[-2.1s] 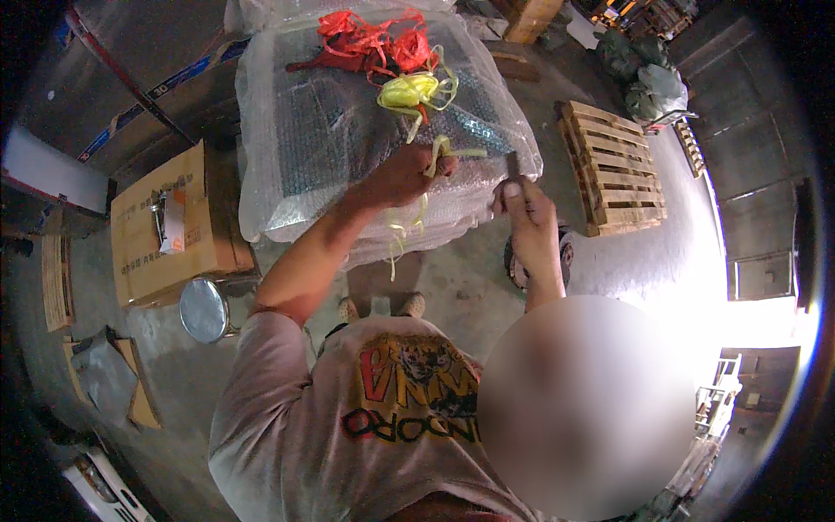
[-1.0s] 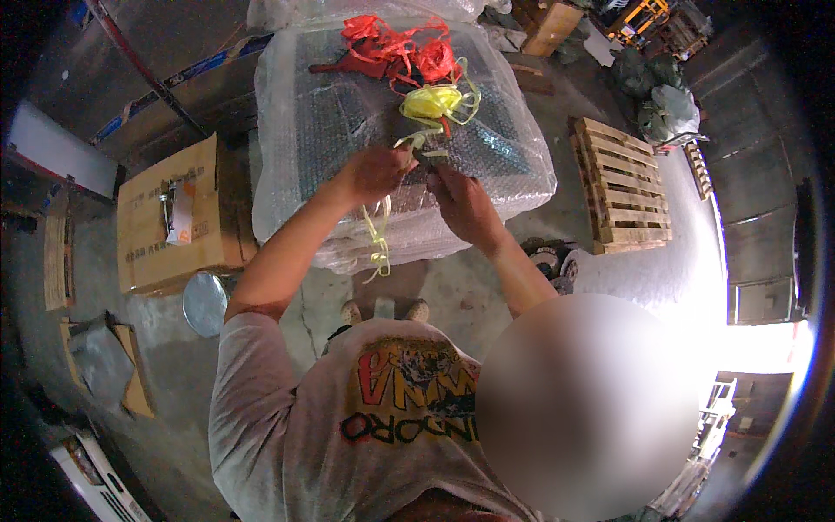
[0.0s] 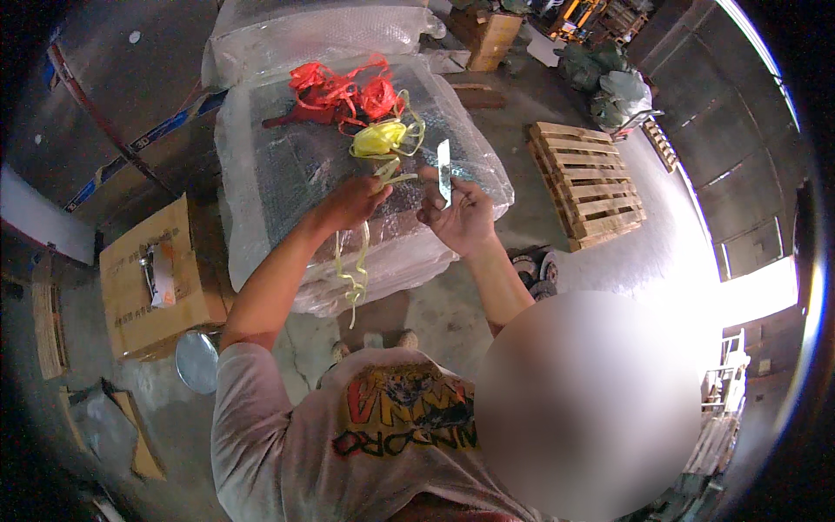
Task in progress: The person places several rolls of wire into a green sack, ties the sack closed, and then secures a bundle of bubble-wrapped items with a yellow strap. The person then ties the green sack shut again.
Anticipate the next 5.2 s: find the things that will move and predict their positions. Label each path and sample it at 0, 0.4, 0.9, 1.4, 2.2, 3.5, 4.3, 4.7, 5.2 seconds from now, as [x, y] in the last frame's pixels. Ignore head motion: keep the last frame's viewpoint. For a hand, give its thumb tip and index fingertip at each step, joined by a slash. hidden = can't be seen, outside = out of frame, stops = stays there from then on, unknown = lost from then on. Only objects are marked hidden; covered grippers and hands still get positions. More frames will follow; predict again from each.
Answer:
yellow plastic strap: [369, 209] [370, 212] [375, 226] [335, 190] [256, 246] [499, 283] [590, 312] [593, 257] [588, 192]
metal knife blade: [444, 171] [425, 189] [404, 174] [471, 106] [468, 176] [477, 180] hidden hidden hidden
left hand: [391, 191]/[380, 196] [395, 186]/[391, 185] [402, 205]/[393, 201] [344, 142]/[339, 152] [237, 200]/[249, 196] [508, 264]/[507, 265] [591, 296]/[586, 303] [572, 214]/[568, 218] [538, 130]/[532, 131]
right hand: [457, 176]/[425, 171] [432, 204]/[429, 203] [423, 199]/[420, 187] [479, 126]/[481, 121] [469, 181]/[476, 169] [515, 234]/[506, 227] [602, 319]/[597, 326] [600, 271]/[599, 278] [560, 237]/[559, 241]

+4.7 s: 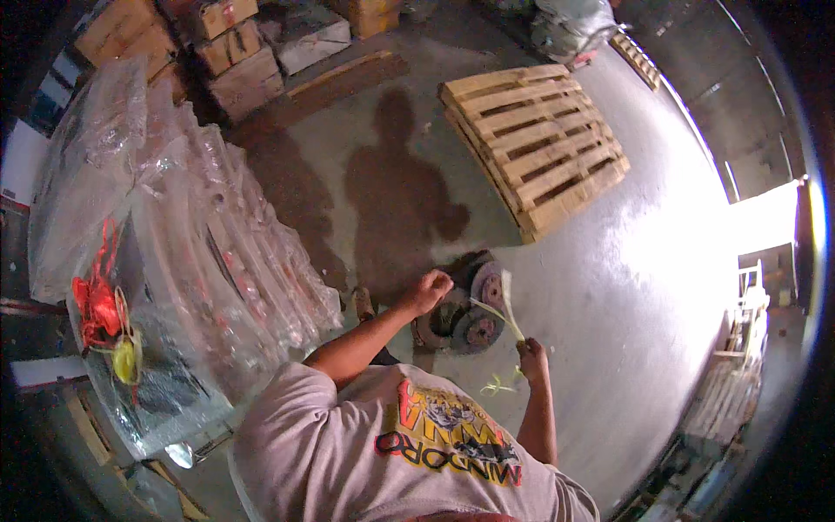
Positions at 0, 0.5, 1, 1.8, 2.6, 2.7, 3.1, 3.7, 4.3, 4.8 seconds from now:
yellow plastic strap: [509, 320] [508, 199] [498, 113] hidden outside outside outside outside outside outside
left hand: [451, 280]/[449, 283] [393, 135]/[390, 136] [322, 157]/[316, 166] [381, 10]/[378, 15] outside outside outside outside outside outside
right hand: [517, 343]/[518, 351] [470, 277]/[471, 281] [504, 86]/[504, 90] [490, 29]/[489, 33] outside outside outside outside outside outside

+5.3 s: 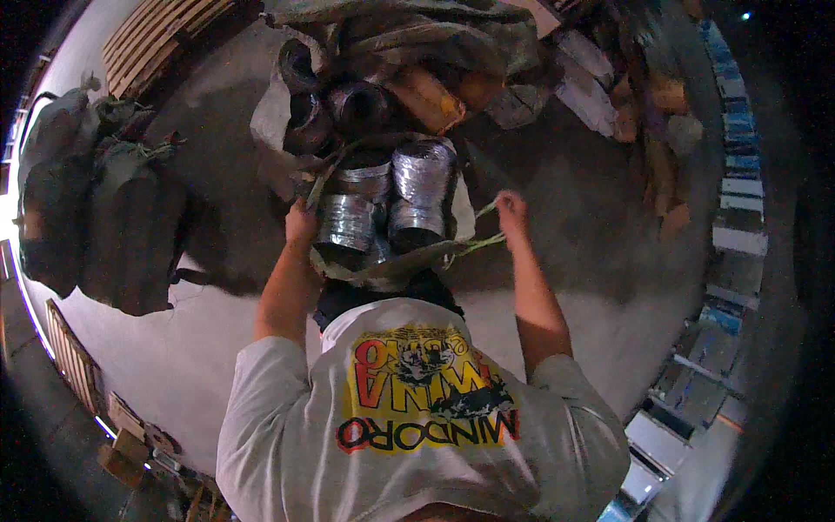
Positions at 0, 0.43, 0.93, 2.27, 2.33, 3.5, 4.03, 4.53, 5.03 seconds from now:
yellow plastic strap: [483, 239] [516, 73] [492, 19] [466, 264] [466, 260] [382, 252] [384, 259] [381, 266] [389, 268]
yellow plastic strap: [485, 215] [520, 98] [492, 45] [495, 73] stops
green woven sack of wire rolls: [391, 211] [387, 223] [397, 221] [398, 231] [394, 232] [393, 208] stops
left hand: [314, 208]/[307, 202] [315, 232]/[309, 223] [324, 234]/[316, 225] [408, 215]/[408, 210] [400, 204]/[398, 197] [381, 271]/[379, 263] [383, 274]/[384, 269] [387, 293]/[391, 285] [398, 296]/[400, 288]
right hand: [497, 194]/[503, 187] outside outside [450, 216]/[446, 215] [450, 210]/[447, 217] [399, 264]/[398, 262] [393, 268]/[393, 259] [396, 274]/[398, 265] [407, 279]/[405, 277]

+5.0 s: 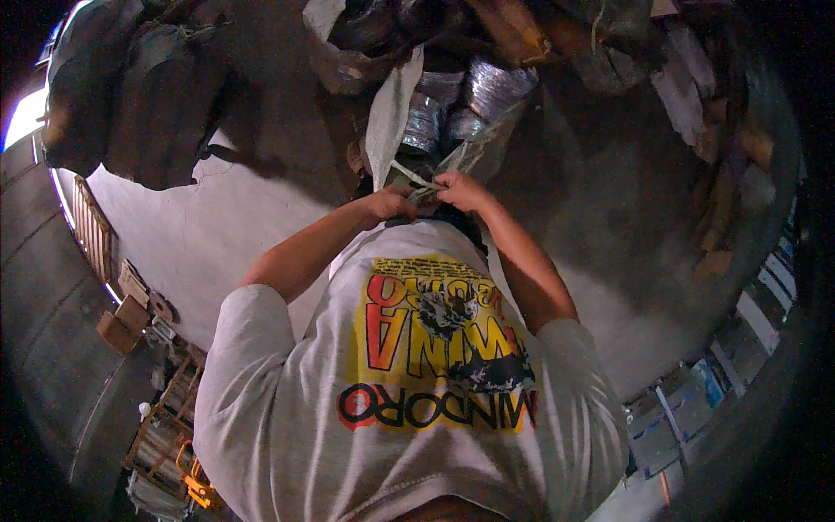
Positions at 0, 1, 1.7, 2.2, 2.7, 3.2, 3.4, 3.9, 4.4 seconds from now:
yellow plastic strap: [420, 181] [432, 172] [428, 198] [412, 175] [419, 172] [421, 168] [426, 175] [447, 202] [441, 162]
left hand: [418, 214]/[424, 207] [414, 180]/[412, 176] [413, 191]/[420, 185] [408, 183]/[404, 172] [408, 174]/[405, 169] [381, 156]/[383, 146] [391, 159]/[392, 149] [427, 192]/[434, 184] [431, 177]/[425, 171]
right hand: [435, 200]/[434, 196] [435, 174]/[437, 181] [422, 188]/[423, 187] [408, 183]/[417, 158] [414, 178]/[435, 150] [445, 174]/[451, 169] [452, 185]/[456, 180] [459, 206]/[463, 208] [457, 148]/[462, 134]

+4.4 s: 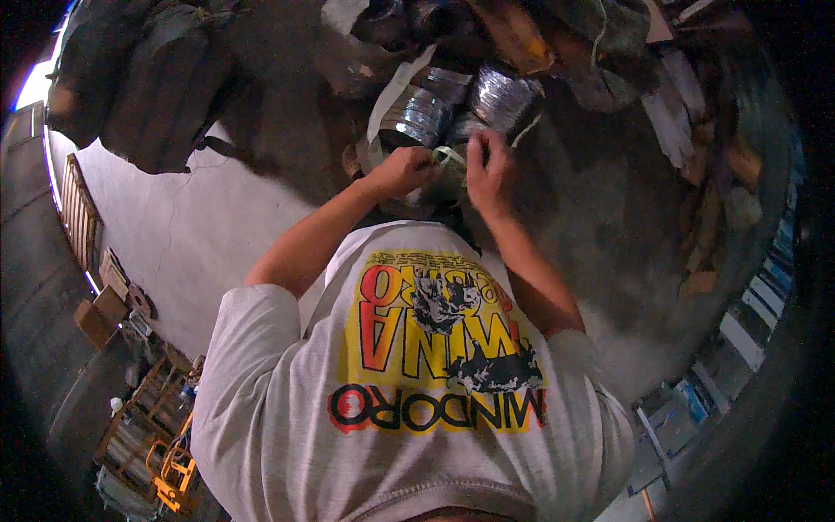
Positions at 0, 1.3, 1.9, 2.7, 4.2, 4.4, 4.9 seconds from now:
yellow plastic strap: [450, 157] [441, 146] [463, 163] [451, 170] [472, 165] [468, 161] [455, 157]
left hand: [438, 172]/[431, 167] [421, 149]/[418, 146] [427, 182]/[432, 166] [425, 148]/[430, 136] [434, 168]/[436, 155] [427, 171]/[432, 161] [445, 161]/[451, 141]
right hand: [469, 141]/[474, 129] [426, 167]/[427, 164] [436, 163]/[433, 166] [433, 177]/[439, 168] [464, 166]/[460, 169] [461, 160]/[457, 162] [434, 178]/[438, 166]

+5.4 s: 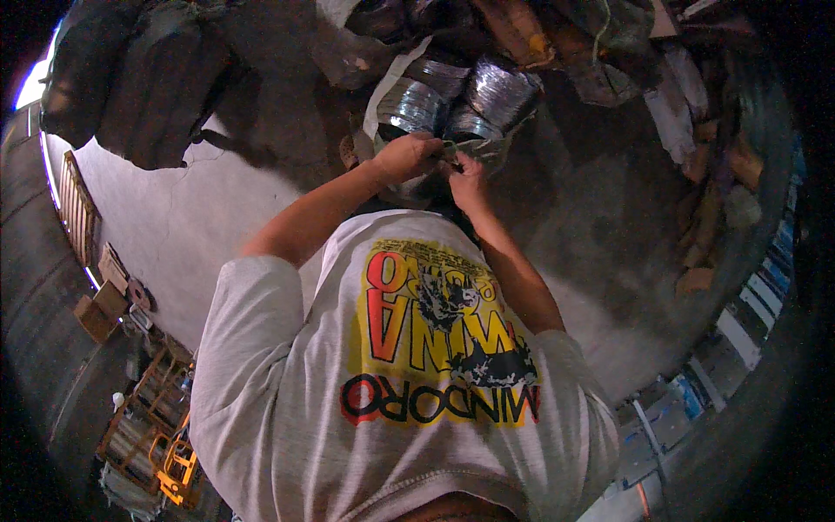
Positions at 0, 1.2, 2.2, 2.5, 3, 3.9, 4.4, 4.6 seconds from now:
yellow plastic strap: [451, 151] [452, 148] [437, 152] [431, 152] [431, 154] stops
left hand: [437, 166]/[443, 149] [431, 164]/[434, 155] [424, 156]/[424, 148] [422, 153]/[421, 143] [423, 153]/[421, 144] [424, 159]/[421, 147] stops
right hand: [445, 162]/[449, 156] [454, 142]/[463, 131] [433, 156]/[431, 152] [429, 161]/[426, 155] [429, 159]/[436, 154] [437, 160]/[446, 154] stops

